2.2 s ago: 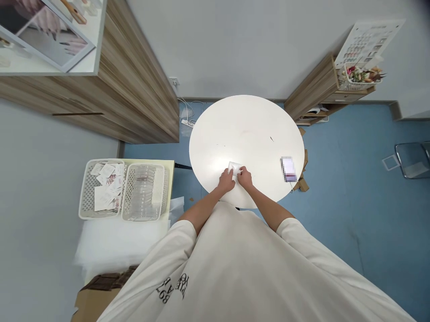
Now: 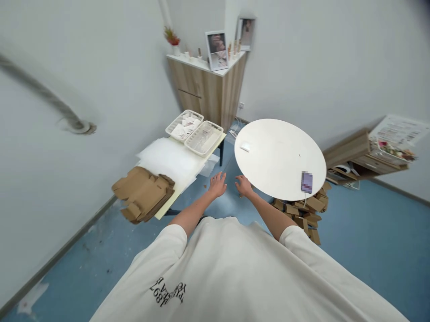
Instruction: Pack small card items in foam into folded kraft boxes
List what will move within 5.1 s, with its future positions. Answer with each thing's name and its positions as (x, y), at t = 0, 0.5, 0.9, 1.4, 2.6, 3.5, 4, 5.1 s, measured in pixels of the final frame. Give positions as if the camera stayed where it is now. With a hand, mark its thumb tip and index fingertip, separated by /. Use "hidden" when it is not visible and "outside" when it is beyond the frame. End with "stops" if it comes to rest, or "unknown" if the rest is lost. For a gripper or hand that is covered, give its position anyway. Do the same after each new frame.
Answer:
foldable kraft cardboard box: (140, 191) (140, 191) (144, 190) (145, 190) (137, 185) (165, 163) (228, 148) (273, 153)
left hand: (225, 185)/(225, 174) (160, 204)/(159, 197) (144, 217)/(145, 207) (140, 217)/(137, 212) (125, 212)/(131, 205) (140, 176)/(149, 171) (214, 156)/(220, 155) (263, 155)/(265, 158)
right hand: (236, 183)/(235, 178) (173, 195)/(168, 191) (157, 204)/(153, 202) (158, 201)/(157, 199) (150, 197)/(148, 194) (167, 170)/(158, 162) (236, 160)/(230, 150) (277, 165)/(274, 160)

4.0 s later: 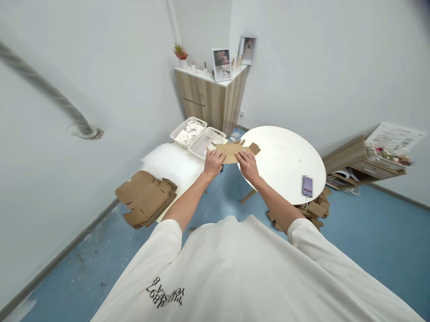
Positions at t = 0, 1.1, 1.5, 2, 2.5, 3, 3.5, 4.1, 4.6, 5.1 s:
foldable kraft cardboard box: (232, 151) (276, 155) (274, 158) stops
left hand: (220, 158)/(225, 158) (265, 159)/(267, 162) (262, 169)/(265, 166) (267, 168)/(268, 168) (267, 168)/(271, 165) (267, 167)/(271, 165) (265, 162)/(269, 159) (262, 160)/(261, 158) (265, 164)/(263, 165) (266, 167)/(269, 160)
right hand: (240, 162)/(235, 152) (279, 168)/(276, 164) (275, 173)/(271, 171) (276, 171)/(272, 171) (285, 158)/(282, 161) (286, 160)/(285, 160) (273, 170)/(277, 161) stops

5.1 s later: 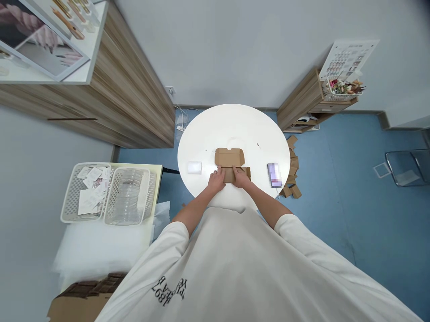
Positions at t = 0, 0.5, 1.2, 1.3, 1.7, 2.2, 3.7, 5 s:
white foam-wrapped packet: (194, 167) (194, 167) (194, 167) (194, 167) (194, 167) (194, 167) (195, 168) (233, 174)
left hand: (224, 183)/(224, 171) (222, 182)/(225, 168) (223, 184)/(225, 168) (223, 184)/(225, 168) (223, 183)/(226, 168) (222, 184)/(226, 168) (194, 168)/(187, 166) (226, 170)/(229, 167)
right hand: (233, 183)/(234, 165) (247, 183)/(251, 171) (243, 181)/(244, 173) (240, 181)/(242, 173) (237, 183)/(238, 177) (234, 181)/(238, 177) (239, 182)/(235, 169) (239, 182)/(236, 170)

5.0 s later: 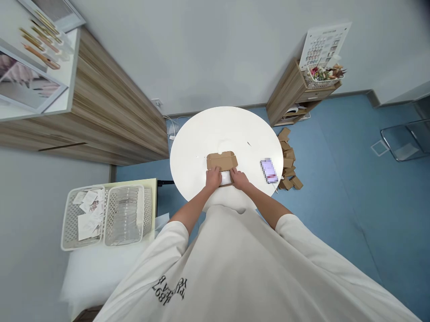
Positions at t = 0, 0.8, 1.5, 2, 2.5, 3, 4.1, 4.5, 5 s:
foldable kraft cardboard box: (223, 166) (218, 169) (217, 171) (215, 175) (215, 175) (212, 175) stops
left hand: (219, 174)/(222, 170) (211, 169)/(212, 166) (202, 159)/(211, 164) (211, 172)/(211, 171) (214, 186)/(214, 177) (211, 177)/(208, 167) (207, 174)/(211, 170) (208, 180)/(210, 168) (211, 183)/(208, 165)
right hand: (234, 183)/(230, 172) (231, 168)/(232, 163) (243, 157)/(235, 159) (233, 170)/(231, 170) (231, 184)/(231, 177) (233, 176)/(233, 166) (235, 174)/(230, 170) (232, 179)/(230, 167) (227, 180)/(231, 166)

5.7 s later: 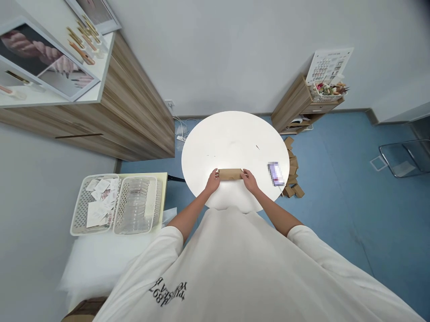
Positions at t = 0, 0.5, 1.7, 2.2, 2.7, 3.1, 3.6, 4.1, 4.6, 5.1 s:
foldable kraft cardboard box: (230, 174) (227, 180) (298, 183) (369, 191) (401, 186) (401, 186) hidden hidden hidden hidden
left hand: (219, 179)/(217, 169) (217, 186)/(215, 177) (259, 183)/(256, 170) (305, 187)/(300, 175) (314, 182)/(306, 166) (308, 182)/(301, 167) (285, 183)/(277, 170) (251, 193)/(244, 180) (204, 209)/(198, 198) (182, 220)/(178, 212)
right hand: (242, 174)/(242, 170) (241, 184)/(242, 179) (275, 184)/(277, 176) (318, 185)/(319, 180) (326, 182)/(324, 177) (317, 183)/(315, 178) (301, 183)/(298, 177) (269, 186)/(267, 180) (223, 201)/(221, 193) (202, 202)/(199, 197)

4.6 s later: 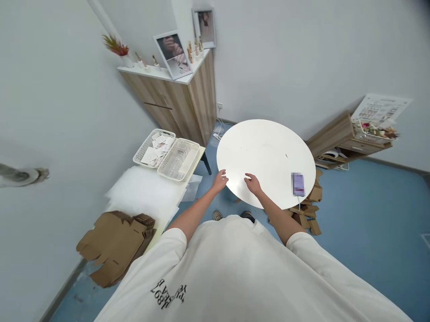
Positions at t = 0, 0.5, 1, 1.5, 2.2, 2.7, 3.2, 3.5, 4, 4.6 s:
small clear plastic case: hidden hidden hidden hidden (177, 174) (181, 155) (228, 160) (247, 168) (259, 172) (260, 172)
left hand: (228, 179)/(226, 170) (209, 180)/(207, 174) (183, 184)/(184, 176) (169, 182)/(176, 176) (169, 179)/(176, 171) (179, 162)/(179, 155) (224, 163)/(224, 162) (243, 170)/(242, 169) (256, 177)/(257, 175) (256, 178)/(256, 172)
right hand: (246, 178)/(245, 174) (229, 172)/(226, 169) (204, 171)/(201, 169) (182, 173)/(181, 173) (180, 171)/(182, 171) (191, 157)/(192, 159) (234, 161)/(233, 165) (254, 171)/(252, 171) (264, 177)/(264, 176) (266, 177)/(264, 174)

